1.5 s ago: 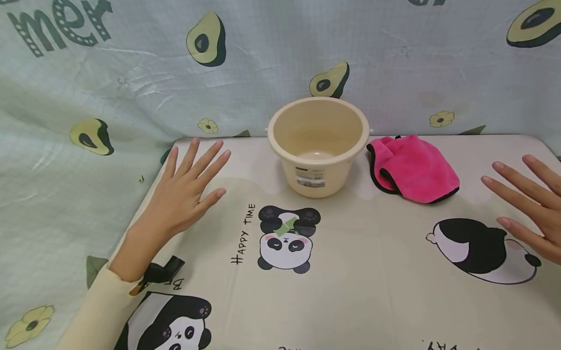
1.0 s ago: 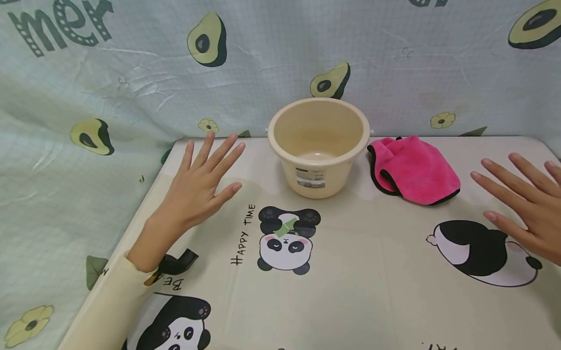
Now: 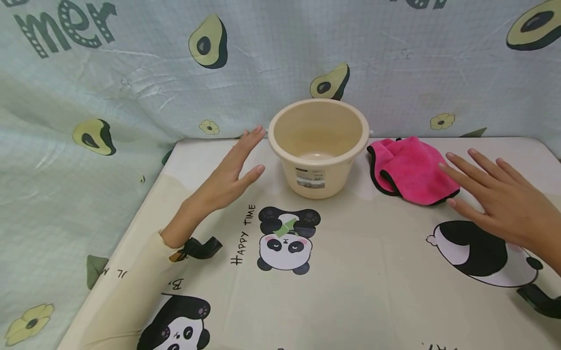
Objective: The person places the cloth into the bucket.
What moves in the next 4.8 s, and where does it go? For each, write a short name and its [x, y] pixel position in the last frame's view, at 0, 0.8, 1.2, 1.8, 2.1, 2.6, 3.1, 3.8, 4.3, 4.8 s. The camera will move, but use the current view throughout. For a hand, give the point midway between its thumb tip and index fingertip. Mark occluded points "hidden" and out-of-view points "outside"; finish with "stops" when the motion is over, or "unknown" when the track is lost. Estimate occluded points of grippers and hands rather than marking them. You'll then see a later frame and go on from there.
pink cloth with black trim: [413, 171] [413, 171] [413, 171] [413, 171] [410, 171] [400, 174] [393, 175] [398, 163] [421, 147] [431, 138]
left hand: [261, 148] [266, 129] [279, 130] stops
right hand: [441, 185] [429, 170] [425, 166] [404, 164] [389, 164] [399, 167] [383, 174] [392, 156] [419, 136] [433, 127]

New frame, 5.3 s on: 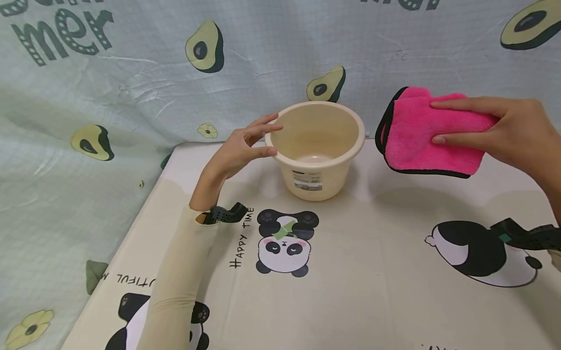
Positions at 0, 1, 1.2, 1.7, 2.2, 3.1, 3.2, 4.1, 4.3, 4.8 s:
pink cloth with black trim: [431, 132] [427, 120] [426, 119] [417, 115] [408, 109] [384, 100] [382, 100] [354, 103] [345, 105] [337, 120]
right hand: [438, 121] [434, 106] [431, 108] [419, 104] [411, 96] [383, 86] [381, 86] [348, 89] [338, 94] [322, 114]

